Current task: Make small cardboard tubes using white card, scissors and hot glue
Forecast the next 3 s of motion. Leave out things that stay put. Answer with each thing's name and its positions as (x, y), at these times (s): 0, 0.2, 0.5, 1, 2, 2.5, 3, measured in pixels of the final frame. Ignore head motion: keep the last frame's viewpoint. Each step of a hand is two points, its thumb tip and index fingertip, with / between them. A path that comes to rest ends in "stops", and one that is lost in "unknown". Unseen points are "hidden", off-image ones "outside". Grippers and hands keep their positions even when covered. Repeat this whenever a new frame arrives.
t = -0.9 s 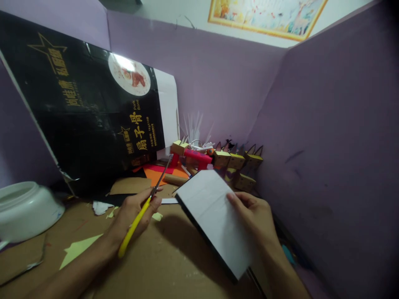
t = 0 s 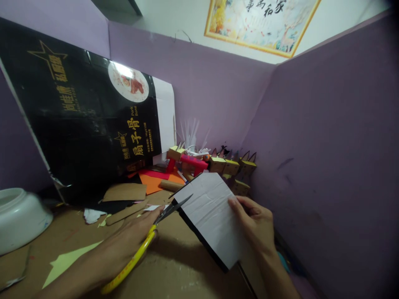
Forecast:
red and yellow scissors: hidden hidden hidden (153, 231) (153, 235) (155, 248) hidden
white card sheet with black edge and brown back: (211, 218) (211, 217) (210, 218) (210, 219) (203, 226) (202, 245) (200, 248)
bent white card offcut: hidden hidden hidden hidden (178, 203) (175, 216) (172, 223)
right hand: (231, 199)/(227, 201) (231, 199)/(227, 201) (231, 199)/(227, 201) (232, 200)/(228, 203) (225, 206)/(220, 209) (216, 211)/(210, 204) (215, 216)/(210, 206)

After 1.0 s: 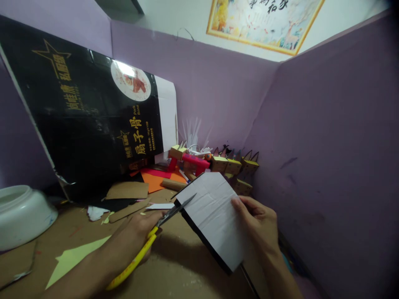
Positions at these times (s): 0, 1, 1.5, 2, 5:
red and yellow scissors: (155, 229) (155, 233) (157, 245) hidden hidden
white card sheet with black edge and brown back: (212, 218) (205, 224) (204, 243) (202, 246) (188, 255)
bent white card offcut: hidden (179, 201) (175, 214) (173, 220) (161, 223)
left hand: (153, 235)/(167, 228) (156, 231)/(163, 228) (151, 243)/(172, 226) unknown
right hand: (234, 199)/(230, 202) (227, 205)/(222, 208) (218, 210)/(212, 202) (217, 215)/(211, 205) (192, 218)/(188, 213)

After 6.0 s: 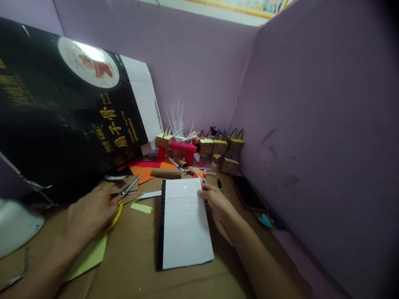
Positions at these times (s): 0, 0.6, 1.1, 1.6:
white card sheet with black edge and brown back: (185, 223) (188, 221) (185, 228) (187, 231)
left hand: (124, 193)/(123, 190) (166, 270)/(189, 251) unknown
right hand: (197, 194)/(194, 189) (197, 193)/(194, 191) (196, 254)/(189, 247) (196, 270)/(189, 264)

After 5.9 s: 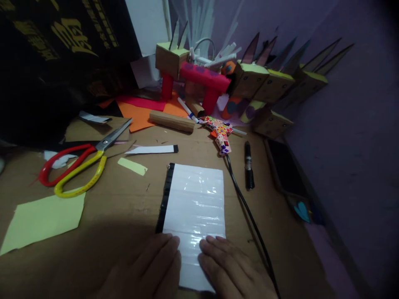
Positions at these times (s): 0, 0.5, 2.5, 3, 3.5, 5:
white card sheet with black edge and brown back: (193, 223) (196, 204) (200, 218) (201, 212) (201, 203) (197, 206)
left hand: (169, 275)/(181, 259) (181, 236)/(178, 242) (175, 274)/(187, 262) (184, 267)/(192, 265) unknown
right hand: (212, 268)/(200, 256) (210, 237)/(198, 223) unknown

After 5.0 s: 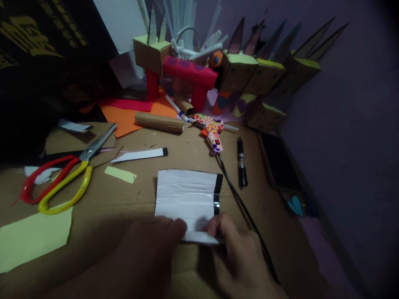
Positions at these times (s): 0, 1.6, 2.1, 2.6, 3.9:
white card sheet with black edge and brown back: (188, 212) (194, 240) (197, 237) (198, 227) (194, 238)
right hand: (216, 247)/(209, 242) (222, 261)/(207, 260) unknown

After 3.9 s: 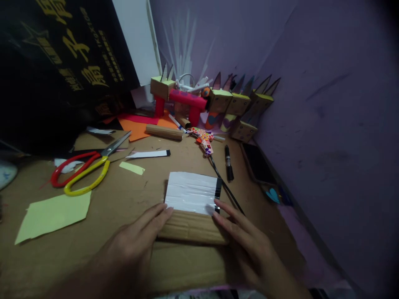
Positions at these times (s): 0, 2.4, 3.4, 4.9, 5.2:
white card sheet with black edge and brown back: (192, 209) (179, 188) (182, 193) stops
right hand: (236, 240)/(215, 216) (233, 208)/(212, 183) (203, 220)/(210, 189) (198, 220)/(201, 200) unknown

